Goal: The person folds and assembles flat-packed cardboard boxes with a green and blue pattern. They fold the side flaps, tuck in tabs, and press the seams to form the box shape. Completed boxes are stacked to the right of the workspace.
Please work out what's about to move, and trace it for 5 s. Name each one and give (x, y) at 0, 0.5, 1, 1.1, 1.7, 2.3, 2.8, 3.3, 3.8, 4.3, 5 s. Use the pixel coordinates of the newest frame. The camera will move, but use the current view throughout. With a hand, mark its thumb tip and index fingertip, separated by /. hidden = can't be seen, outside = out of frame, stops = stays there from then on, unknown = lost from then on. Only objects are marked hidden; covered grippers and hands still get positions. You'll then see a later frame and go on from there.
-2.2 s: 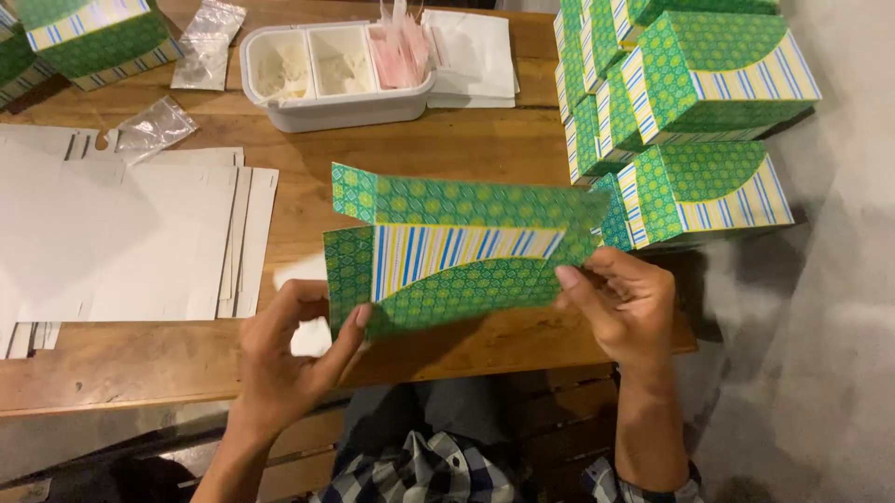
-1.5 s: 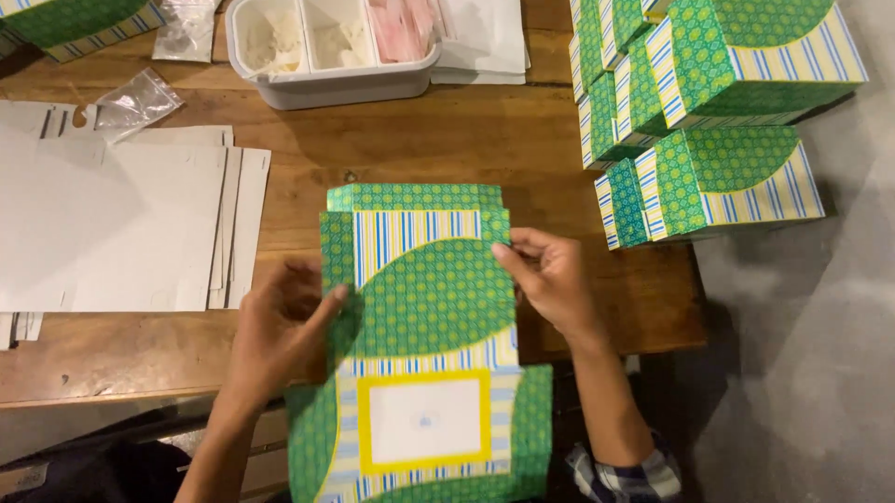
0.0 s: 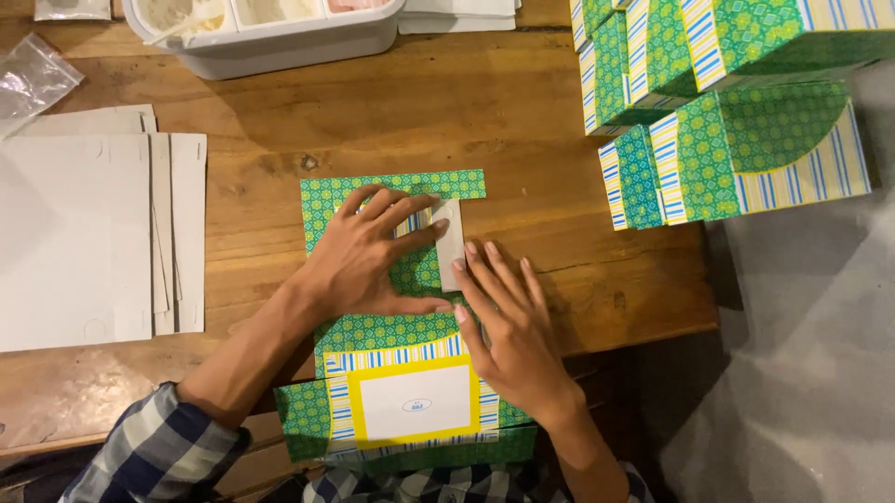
left hand: (449, 315)/(438, 237) (454, 274)/(444, 231) (444, 281)/(433, 244) (443, 281)/(432, 246) (446, 284)/(431, 247) (448, 276)/(446, 230) (446, 282)/(434, 245) (432, 263)/(439, 233) (334, 294)/(275, 238) (369, 343)/(295, 268) (350, 270)/(304, 223)
right hand: (458, 308)/(450, 266) (451, 329)/(458, 269) (449, 283)/(452, 232) (448, 276)/(452, 223) (448, 256)/(451, 207) (454, 342)/(462, 280) (447, 300)/(456, 244) (444, 271)/(453, 219) (403, 312)/(432, 246) stops

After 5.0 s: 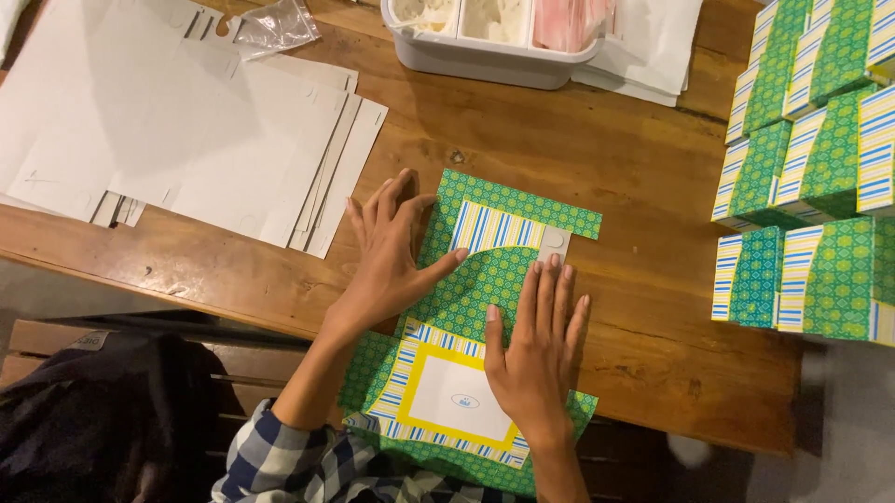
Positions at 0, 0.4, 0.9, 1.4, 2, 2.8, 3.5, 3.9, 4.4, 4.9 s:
left hand: (464, 256)/(441, 203) (467, 260)/(454, 207) (460, 269)/(472, 212) (463, 273)/(465, 211) (459, 260)/(436, 176) (461, 206)/(440, 125) (461, 282)/(433, 185) (463, 261)/(429, 175) (465, 238)/(435, 147) (459, 204)/(434, 135)
right hand: (492, 310)/(537, 262) (493, 309)/(537, 259) (494, 300)/(533, 244) (468, 287)/(469, 241) stops

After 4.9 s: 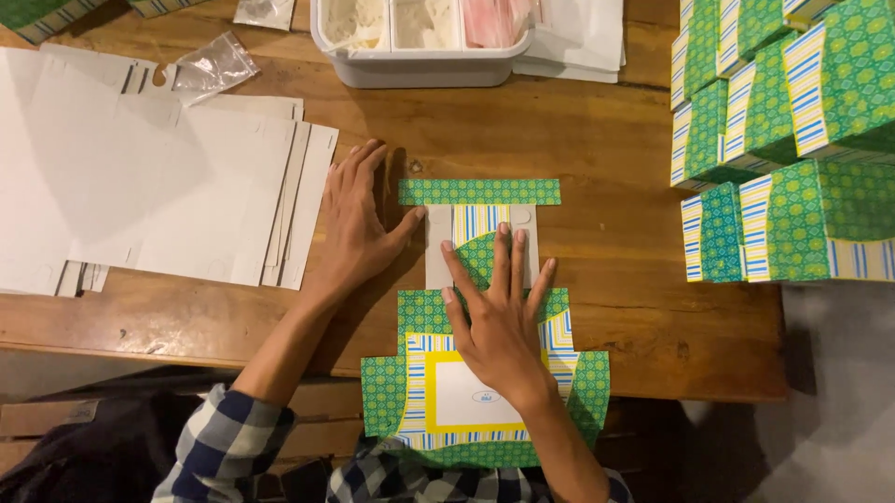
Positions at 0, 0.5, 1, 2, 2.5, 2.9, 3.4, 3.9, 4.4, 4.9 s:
green patterned cardboard box blank: (482, 324) (481, 324) (480, 326) (482, 324) (481, 324) (483, 330) (530, 165) (480, 247) (471, 271) (474, 271)
left hand: (422, 213)/(386, 149) (429, 242)/(394, 165) (432, 286)/(393, 200) (428, 215)/(397, 149) (459, 268)/(424, 224) (421, 289)/(430, 233) (309, 80)/(250, 76) (385, 341)/(414, 324) (420, 348)/(470, 297) (418, 344)/(469, 294)
right hand: (446, 291)/(441, 246) (445, 292)/(439, 246) (445, 292)/(440, 245) (446, 292)/(440, 246) (518, 274)/(545, 220) (551, 262)/(545, 248) (831, 63)/(846, 114) (604, 318)/(586, 318) (529, 343)/(493, 327) (526, 335)/(510, 310)

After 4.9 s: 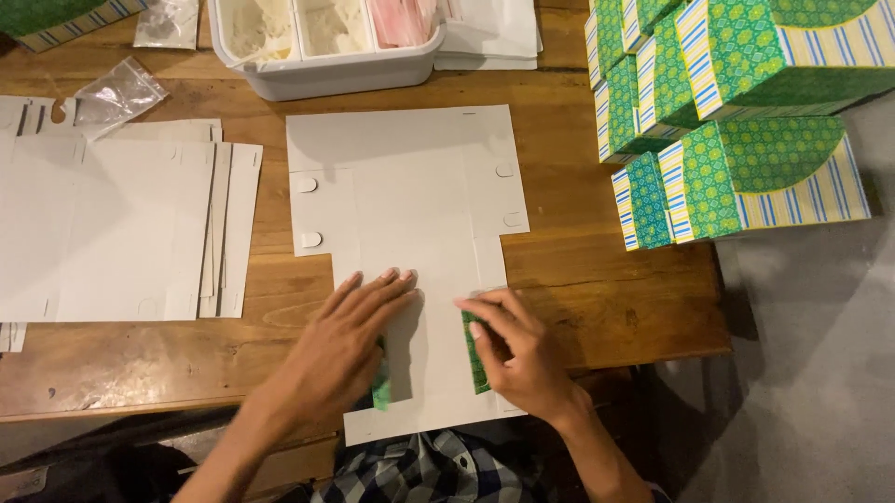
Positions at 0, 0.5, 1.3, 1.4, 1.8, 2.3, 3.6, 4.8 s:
left hand: (372, 350)/(415, 293) (462, 285)/(469, 206) (460, 280)/(464, 171) (458, 280)/(463, 163) (458, 283)/(463, 156) (456, 256)/(464, 161) (459, 250)/(454, 157) (457, 254)/(446, 151)
right hand: (474, 325)/(457, 303) (510, 267)/(502, 256) (464, 245)/(456, 231) (468, 238)/(468, 204) (473, 238)/(483, 173) (467, 247)/(476, 175) (464, 245)/(469, 121) (468, 293)/(451, 153)

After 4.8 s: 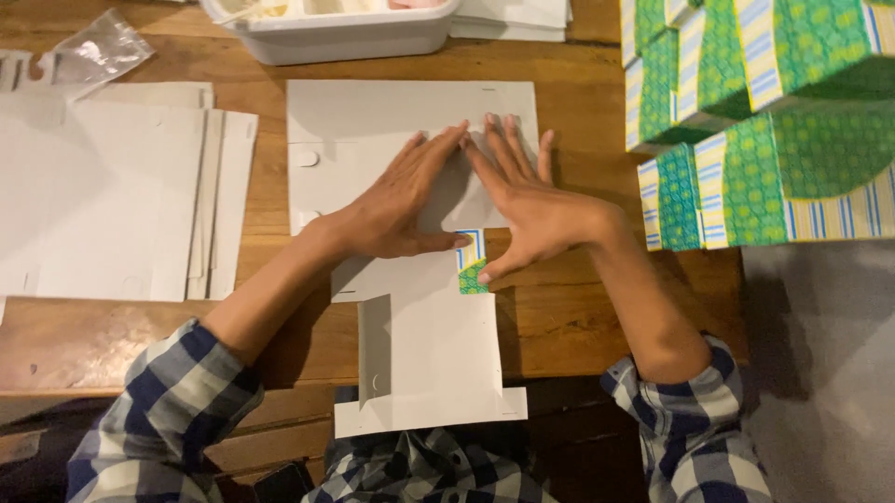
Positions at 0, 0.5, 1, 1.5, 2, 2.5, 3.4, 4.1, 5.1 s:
left hand: (467, 246)/(461, 132) (320, 184)/(302, 178) (346, 307)/(330, 258) (366, 279)/(375, 265) (353, 242)/(355, 224) (348, 248)/(353, 223) (366, 293)/(357, 226) (364, 305)/(364, 226) (366, 253)/(353, 228)
right hand: (476, 287)/(465, 134) (480, 250)/(448, 153) (473, 256)/(397, 188) (457, 247)/(388, 212) (446, 238)/(394, 256) stops

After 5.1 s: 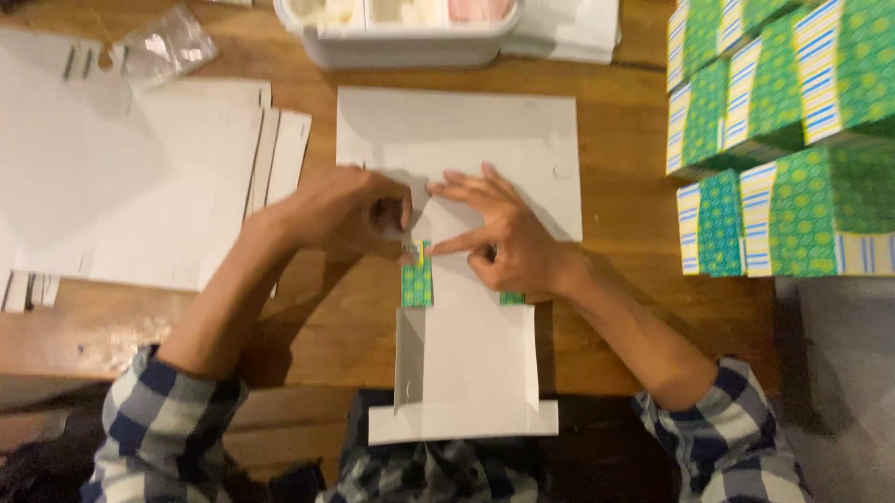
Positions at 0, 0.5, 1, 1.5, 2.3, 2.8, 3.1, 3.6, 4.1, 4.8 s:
green patterned cardboard box blank: (463, 268) (463, 269) (464, 270) (464, 269) (465, 269) (468, 275) (466, 275) (468, 273) (505, 258) (466, 239)
left hand: (404, 256)/(393, 231) (406, 296)/(398, 228) (409, 312)/(402, 231) (406, 299)/(399, 231) (397, 261)/(395, 232) (397, 293)/(405, 228) (399, 318)/(407, 227) (390, 288)/(417, 245) (400, 262)/(398, 237) (387, 239)/(387, 232)
right hand: (482, 246)/(430, 259) (481, 247)/(433, 260) (481, 247)/(431, 260) (481, 245)/(431, 258) (493, 231)/(439, 236) (536, 237)/(509, 226) (540, 275)/(507, 236) (548, 272)/(538, 264) (596, 209)/(602, 188) (544, 237)/(550, 231)

